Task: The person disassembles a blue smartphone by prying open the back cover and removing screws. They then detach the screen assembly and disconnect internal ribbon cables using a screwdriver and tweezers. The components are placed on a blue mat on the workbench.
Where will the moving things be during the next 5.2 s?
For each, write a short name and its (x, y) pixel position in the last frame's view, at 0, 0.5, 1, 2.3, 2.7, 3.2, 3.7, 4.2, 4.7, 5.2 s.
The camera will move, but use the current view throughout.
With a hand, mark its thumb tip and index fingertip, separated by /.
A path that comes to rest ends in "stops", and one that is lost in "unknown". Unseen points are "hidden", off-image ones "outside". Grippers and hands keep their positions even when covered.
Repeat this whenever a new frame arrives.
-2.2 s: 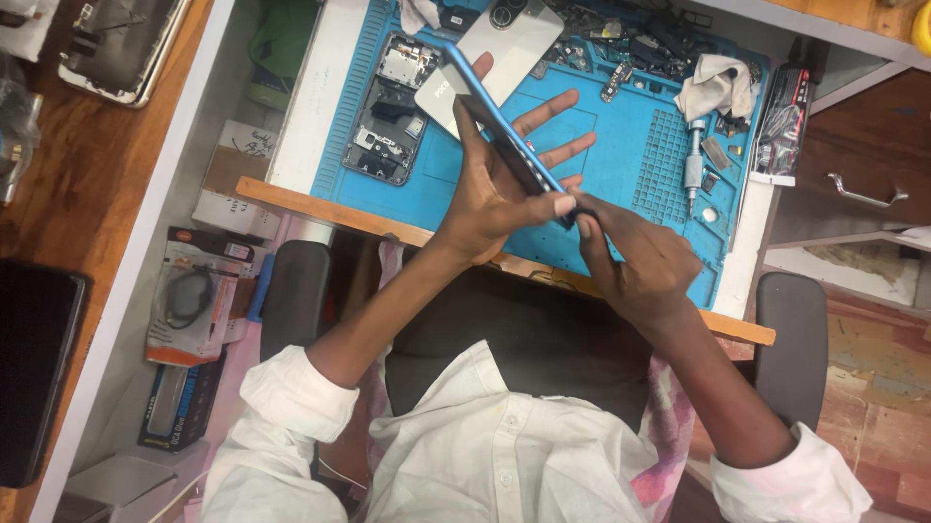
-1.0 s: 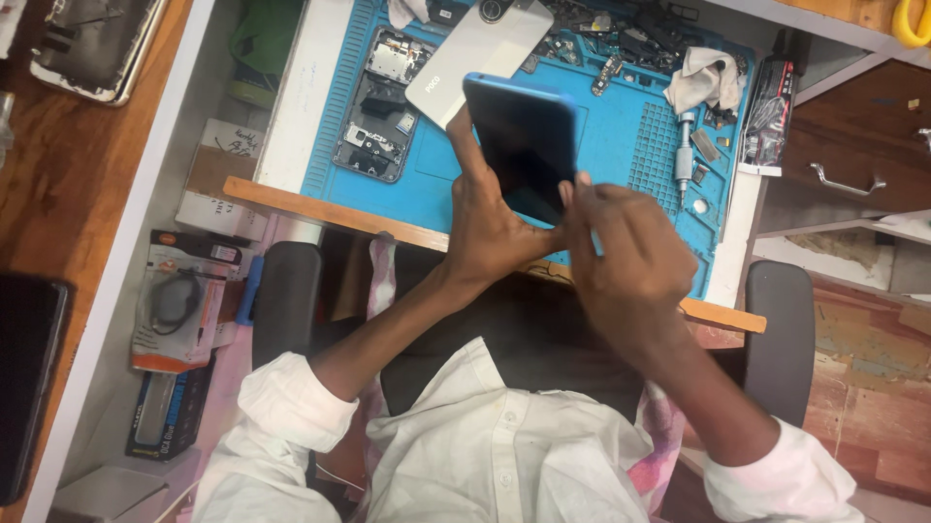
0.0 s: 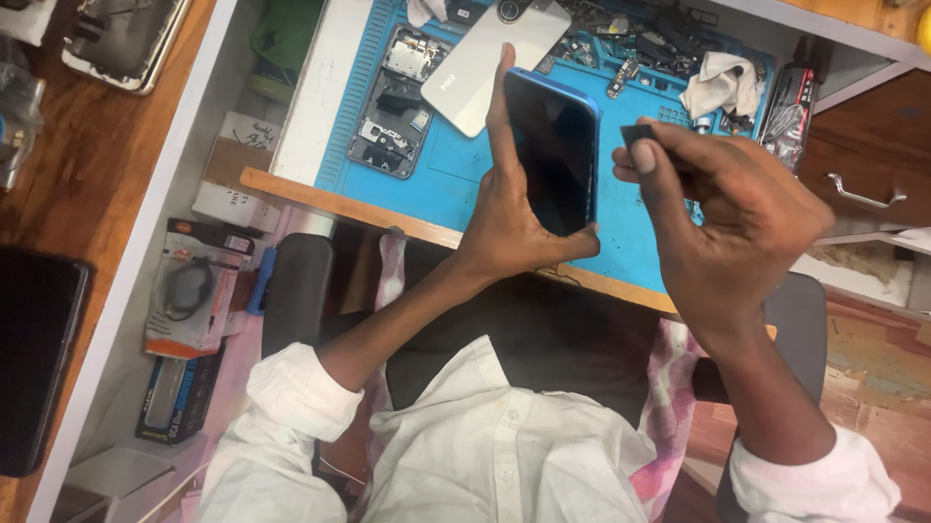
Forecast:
smartphone body with black screen: (553, 154) (560, 158) (573, 158) (574, 160) (570, 159) (557, 166) (559, 170) (562, 169) (569, 168) (577, 157)
blue phone back cover: (556, 87) (566, 103) (598, 117) (597, 116) (591, 110) (565, 114) (568, 128) (575, 125) (594, 121) (602, 102)
thin metal pry tool: (637, 135) (626, 139) (659, 151) (651, 148) (631, 164) (616, 166) (622, 164) (628, 161) (639, 152) (650, 141)
left hand: (593, 226)/(488, 69) (591, 232)/(513, 81) (583, 221)/(525, 105) (586, 240)/(537, 93) (594, 228)/(529, 102) (602, 226)/(521, 110) (615, 208)/(522, 121) (590, 224)/(513, 108) (585, 228)/(519, 122) (587, 235)/(521, 106)
right hand: (644, 148)/(648, 122) (636, 147)/(652, 135) (662, 168)/(675, 161) (655, 155)/(662, 140) (629, 168)/(645, 177) (621, 170)/(637, 170) (618, 171)/(629, 189) (639, 157)/(652, 156) (636, 166)/(653, 172) (654, 147)/(667, 147)

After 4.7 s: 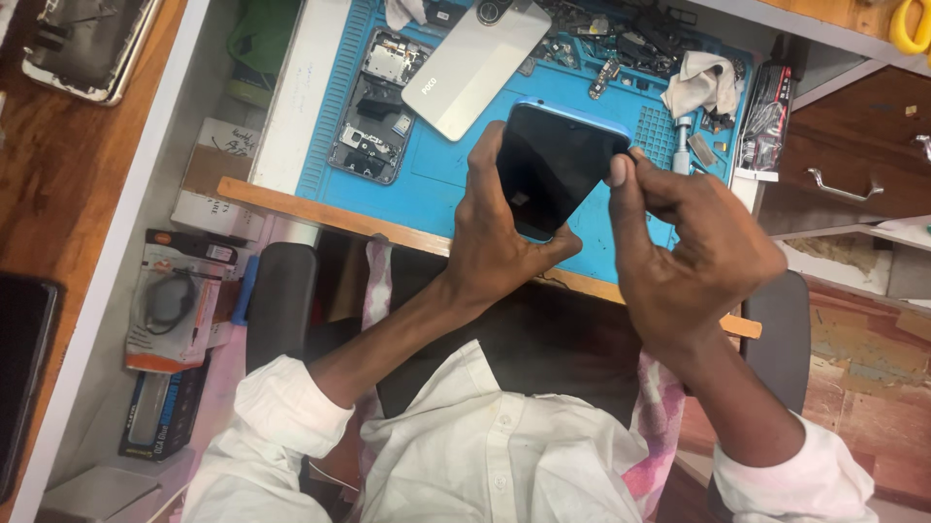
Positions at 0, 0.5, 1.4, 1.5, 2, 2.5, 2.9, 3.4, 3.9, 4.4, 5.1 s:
smartphone body with black screen: (554, 167) (563, 156) (569, 170) (567, 169) (554, 160) (560, 168) (563, 169) (569, 162) (589, 172) (496, 143) (487, 162)
blue phone back cover: (579, 119) (586, 100) (594, 133) (592, 132) (577, 117) (583, 133) (586, 131) (598, 115) (618, 136) (518, 139) (507, 158)
thin metal pry tool: (623, 151) (635, 139) (656, 142) (659, 142) (674, 144) (641, 156) (635, 161) (643, 158) (651, 156) (620, 186) (620, 186)
left hand: (573, 227)/(503, 121) (575, 234)/(504, 105) (572, 232)/(522, 99) (576, 231)/(518, 96) (562, 219)/(502, 89) (562, 222)/(520, 101) (561, 224)/(525, 106) (556, 234)/(529, 121) (561, 234)/(551, 122) (525, 211)/(485, 77) (450, 118)/(540, 111)
right hand: (620, 165)/(638, 171) (638, 145)/(652, 145) (624, 178)/(642, 196) (620, 179)/(637, 195) (681, 145)/(678, 125) (652, 154)/(663, 124) (644, 165)/(654, 144) (640, 155)/(631, 148) (653, 155)/(662, 129) (629, 172)/(630, 150) (520, 243)/(540, 161)

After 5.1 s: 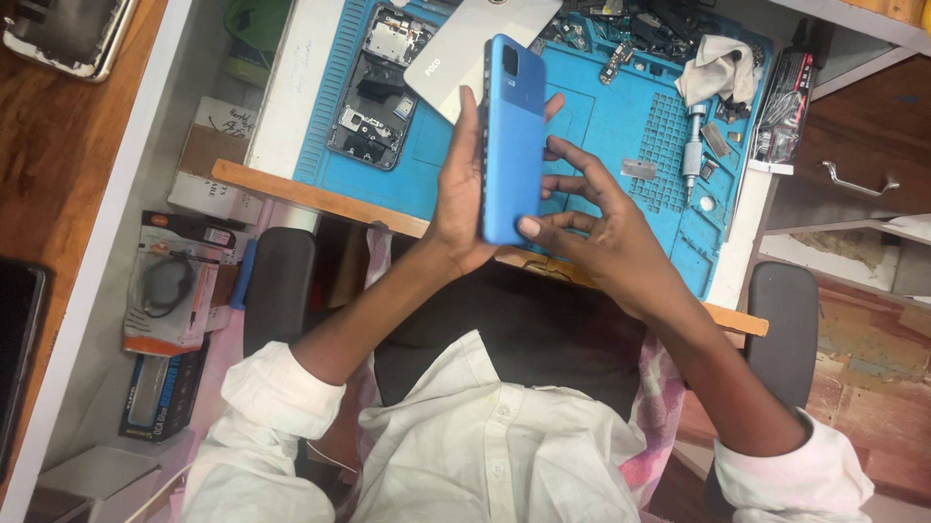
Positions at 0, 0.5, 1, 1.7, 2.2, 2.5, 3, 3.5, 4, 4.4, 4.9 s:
smartphone body with black screen: (492, 145) (544, 180) (620, 199) (616, 204) (601, 191) (583, 198) stops
blue phone back cover: (514, 142) (578, 121) (631, 148) (606, 176) (577, 155) (551, 164) (539, 159) (537, 162) stops
silver precision screwdriver: (692, 151) (692, 151) (692, 151) (692, 151) (692, 151) (692, 151) (682, 164) (619, 107) (604, 112) (586, 140) (588, 144)
left hand: (455, 98)/(549, 93) (508, 102)/(597, 99) (594, 116)/(620, 111) (644, 238)/(585, 103) (601, 204)/(587, 104) (560, 197)/(548, 106) (552, 196)/(539, 107) (551, 198)/(538, 104) (549, 200)/(537, 106) (551, 200)/(537, 108) (545, 195)/(530, 105)
right hand: (526, 231)/(547, 146) (623, 179)/(626, 138) (634, 193)/(636, 133) (604, 214)/(616, 149) (589, 213)/(620, 137) (647, 178)/(658, 158) (677, 185)/(693, 167) (605, 121)/(660, 53) (586, 127)/(630, 65) (597, 136)/(588, 118) (623, 130)/(603, 114)

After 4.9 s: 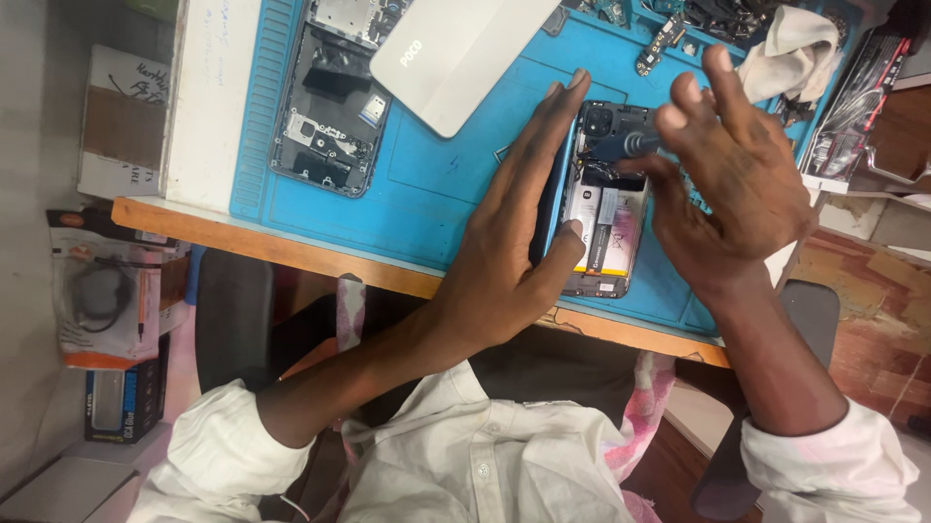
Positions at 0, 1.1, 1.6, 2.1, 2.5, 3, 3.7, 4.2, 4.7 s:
blue phone back cover: (553, 189) (528, 171) (524, 176) (521, 174) (521, 172) (517, 172) (518, 172) (521, 161) (524, 164)
silver precision screwdriver: (628, 145) (637, 125) (673, 77) (640, 97) (628, 104) (609, 107) (646, 101) (668, 91) (651, 102)
left hand: (568, 230)/(562, 108) (538, 203)/(541, 126) (524, 210)/(519, 127) (522, 210)/(518, 127) (524, 207)/(521, 126) (521, 209)/(521, 127) (524, 207)/(523, 134) (522, 195)/(505, 192) (519, 200)/(501, 200)
right hand: (681, 130)/(663, 115) (620, 135)/(623, 106) (661, 89)/outside (652, 99)/(690, 36) (669, 114)/(675, 43) (646, 117)/(630, 60) (629, 115)/(649, 55) (658, 108)/(753, 28) (648, 107)/(746, 16)

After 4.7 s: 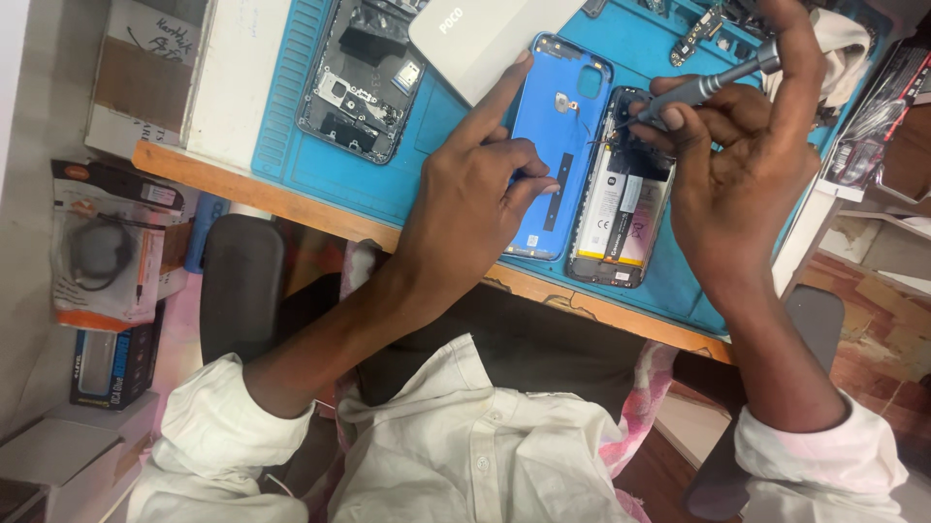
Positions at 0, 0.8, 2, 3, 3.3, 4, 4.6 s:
blue phone back cover: (556, 148) (556, 150) (535, 138) (513, 114) (513, 118) (553, 140) (605, 161)
silver precision screwdriver: (701, 89) (711, 81) (646, 157) (612, 89) (671, 70) (754, 138) (789, 142)
small metal bracket: hidden hidden hidden (495, 52) (491, 63) (549, 91) (594, 112)
left hand: (547, 185)/(529, 184) (548, 188)/(526, 180) (525, 158)/(511, 54) (496, 128)/(473, 28) (500, 141)/(477, 39) (537, 184)/(543, 96) (564, 202)/(583, 134)
right hand: (687, 98)/(798, 10) (704, 87)/(767, 18) (589, 217)/(601, 191) (585, 139)/(586, 111) (598, 140)/(607, 111) (717, 139)/(733, 66) (760, 159)/(876, 96)

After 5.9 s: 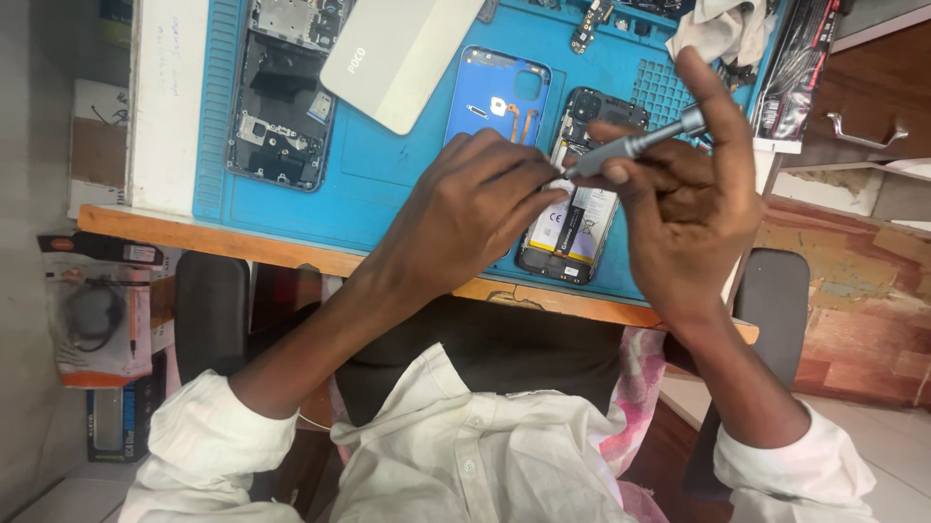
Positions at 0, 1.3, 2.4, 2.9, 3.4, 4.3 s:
silver precision screwdriver: (628, 148) (655, 120) (648, 135) (714, 127) (687, 138) (660, 154)
left hand: (557, 201)/(546, 176) (517, 166)/(501, 164) (540, 194)/(525, 164) (522, 174)/(499, 181) (509, 166)/(485, 177) (558, 205)/(535, 167)
right hand: (621, 157)/(710, 72) (666, 122)/(708, 52) (639, 140)/(733, 71) (715, 119)/(804, 49) (692, 134)/(725, 83) (652, 155)/(730, 76)

